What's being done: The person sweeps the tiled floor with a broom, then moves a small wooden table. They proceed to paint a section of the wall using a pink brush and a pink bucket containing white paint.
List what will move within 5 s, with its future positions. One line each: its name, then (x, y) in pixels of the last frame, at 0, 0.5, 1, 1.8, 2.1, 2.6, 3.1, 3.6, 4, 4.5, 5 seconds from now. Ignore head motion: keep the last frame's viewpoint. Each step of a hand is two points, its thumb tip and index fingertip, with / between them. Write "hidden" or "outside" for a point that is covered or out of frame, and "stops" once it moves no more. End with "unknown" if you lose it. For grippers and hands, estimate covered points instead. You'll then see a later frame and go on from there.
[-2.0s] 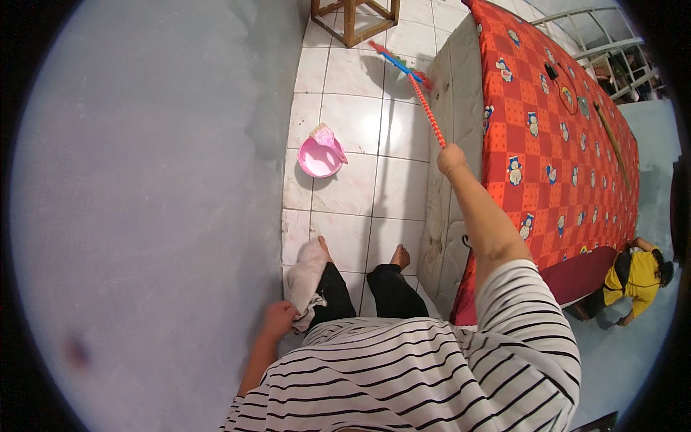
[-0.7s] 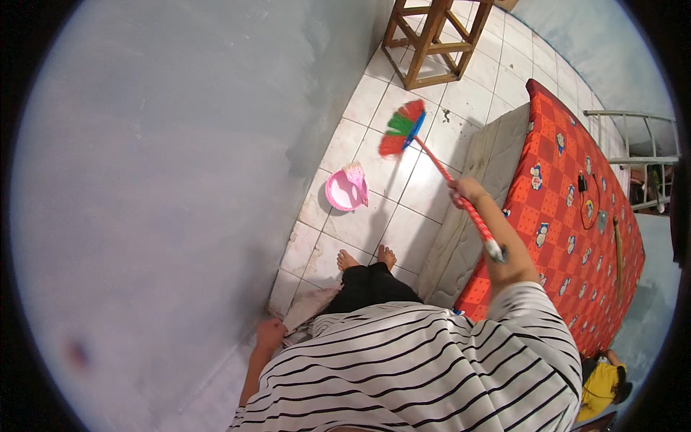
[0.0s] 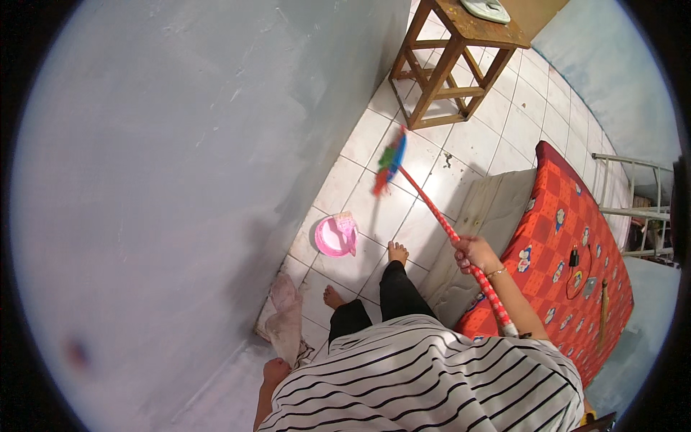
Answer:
broom with red dotted handle: (419, 191) (424, 155) (427, 142) (471, 206) (528, 155) (455, 219) (440, 232) (477, 215) (335, 355) (333, 332) (441, 240)
pink-stained white rag: (285, 321) (334, 326) (317, 312) (336, 304) (330, 307) (330, 317) (325, 329) (289, 366) (290, 379) (313, 392) (299, 377)
left hand: (288, 367)/(287, 367) (303, 359)/(303, 362) (300, 350)/(297, 353) (308, 339)/(306, 340) (310, 352)/(308, 352) (311, 350)/(310, 351) (309, 364)/(307, 366) (279, 387)/(280, 389) (283, 390)/(285, 391) (300, 413)/(299, 412) (289, 390)/(289, 391)
right hand: (453, 233)/(459, 248) (450, 179)/(456, 186) (440, 163)/(448, 171) (503, 241)/(499, 236) (536, 193)/(537, 199) (494, 247)/(491, 246) (507, 273)/(502, 269) (503, 260)/(506, 261) (395, 389)/(396, 376) (368, 340)/(374, 336) (467, 281)/(468, 286)

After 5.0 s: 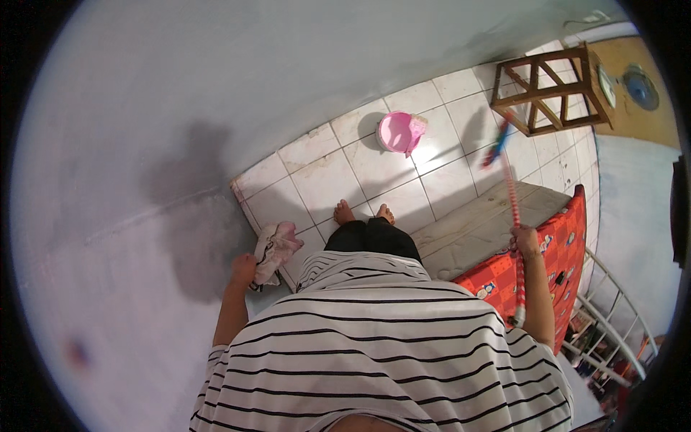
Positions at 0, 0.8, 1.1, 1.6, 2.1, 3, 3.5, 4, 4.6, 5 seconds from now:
broom with red dotted handle: (511, 186) (488, 222) (481, 230) (512, 215) (477, 233) (299, 261) (483, 232) (392, 291) (522, 232) (407, 286)
pink-stained white rag: (274, 251) (292, 255) (298, 232) (299, 181) (263, 202) (240, 238) (226, 243) (258, 244) (252, 241) (252, 252)
left hand: (254, 261)/(252, 263) (260, 263)/(260, 262) (268, 236)/(265, 236) (256, 197)/(253, 198) (237, 201)/(236, 201) (189, 232)/(187, 237) (198, 244)/(195, 246) (209, 243)/(206, 245) (210, 240)/(205, 244) (204, 250)/(202, 255)
right hand: (511, 232)/(509, 236) (506, 270)/(506, 269) (507, 268)/(504, 266) (512, 250)/(510, 254) (461, 279)/(459, 286) (322, 293)/(329, 296) (477, 268)/(480, 269) (420, 317)/(418, 325) (494, 251)/(493, 255) (423, 325)/(424, 330)

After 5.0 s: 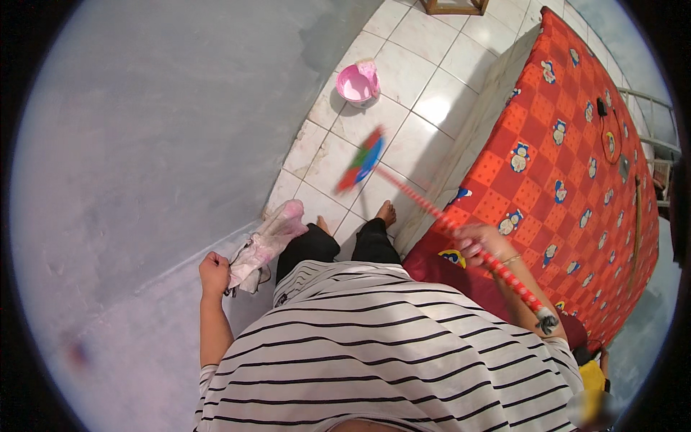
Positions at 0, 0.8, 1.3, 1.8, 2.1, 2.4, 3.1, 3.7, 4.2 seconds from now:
broom with red dotted handle: (410, 192) (370, 207) (410, 187) (432, 139) (450, 144) (364, 252) (447, 93) (344, 300) (429, 87)
pink-stained white rag: (265, 244) (274, 213) (285, 207) (274, 171) (275, 141) (298, 127) (286, 135) (307, 136) (301, 127)
left hand: (220, 258)/(221, 264) (244, 223)/(242, 227) (245, 203)/(242, 208) (249, 167)/(246, 171) (271, 131)/(268, 136) (279, 125)/(276, 129) (275, 122)/(270, 125) (282, 126)/(278, 129) (285, 114)/(280, 118)
right hand: (459, 227)/(464, 233) (383, 244)/(388, 249) (421, 210)/(427, 209) (436, 192)/(440, 191) (416, 205)/(423, 204) (321, 324)/(329, 322) (410, 138)/(409, 140) (305, 336)/(306, 343) (368, 157)/(370, 157)

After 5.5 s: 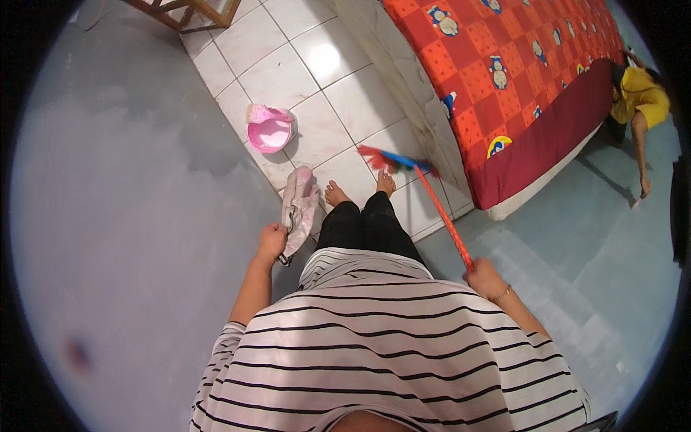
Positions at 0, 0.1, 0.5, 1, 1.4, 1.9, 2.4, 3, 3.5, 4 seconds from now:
broom with red dotted handle: (433, 198) (410, 170) (354, 133) (296, 1) (258, 51) (231, 33) outside outside outside outside
pink-stained white rag: (299, 210) (294, 215) (285, 226) (295, 220) (308, 219) (305, 225) (280, 210) (303, 161) (303, 166) (348, 186)
left hand: (284, 229)/(285, 234) (281, 232)/(282, 237) (278, 237)/(280, 240) (285, 252)/(287, 257) (306, 263)/(310, 271) (304, 265)/(302, 267) (293, 239)/(300, 245) (308, 206)/(312, 214) (324, 203)/(330, 210) (355, 213)/(362, 219)
right hand: (467, 274)/(472, 275) (449, 243)/(453, 244) (412, 203)/(415, 191) (321, 31)/(331, 34) (317, 52)/(317, 56) (275, 33)/(278, 36) outside outside outside outside

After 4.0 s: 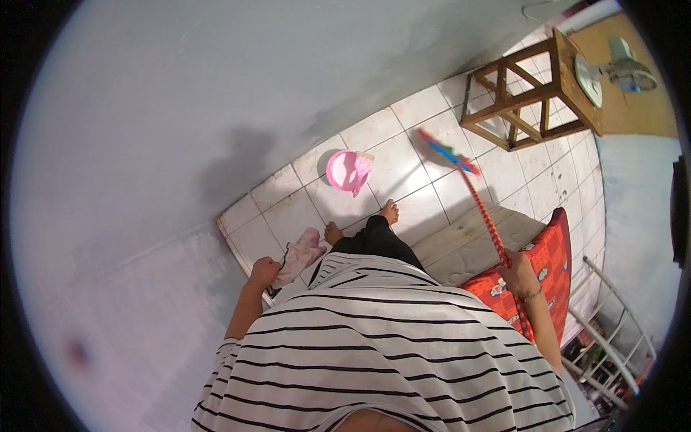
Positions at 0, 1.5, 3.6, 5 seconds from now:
broom with red dotted handle: (477, 200) (425, 135) (497, 217) (493, 194)
pink-stained white rag: (298, 257) (302, 274) (299, 272) (292, 283)
left hand: (277, 266)/(273, 268) (284, 296)/(282, 299) (281, 294)/(280, 293) (277, 297)/(278, 296)
right hand: (499, 266)/(503, 258) (463, 148)/(468, 152) (511, 254)/(511, 256) (508, 217)/(512, 223)

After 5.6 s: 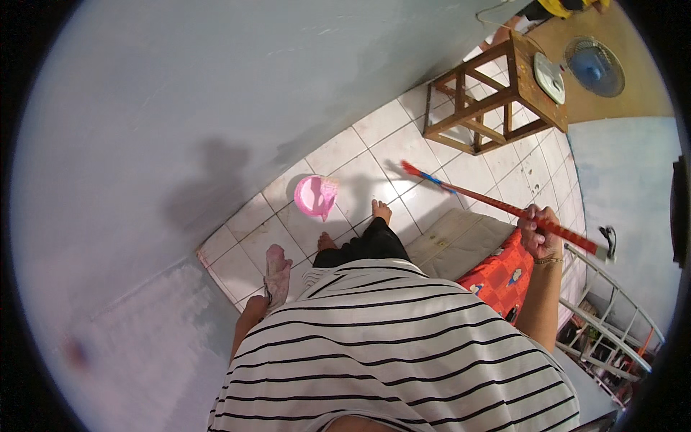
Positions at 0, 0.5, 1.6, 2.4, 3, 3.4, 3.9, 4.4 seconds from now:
broom with red dotted handle: (483, 199) (483, 200) (469, 191) (412, 196) (383, 199) (364, 202) (342, 205) (342, 205)
pink-stained white rag: (276, 276) (310, 262) (313, 271) (285, 289) (328, 257) stops
left hand: (267, 307)/(266, 306) (280, 288)/(279, 288) (300, 294)/(293, 298) (298, 300)/(292, 304) (354, 265)/(352, 270) stops
right hand: (540, 213)/(534, 216) (543, 248)/(534, 247) (472, 220)/(472, 210) (421, 226)/(428, 220) (339, 199)/(353, 203) (329, 202)/(340, 208) (346, 200)/(355, 203) (335, 190)/(337, 187)

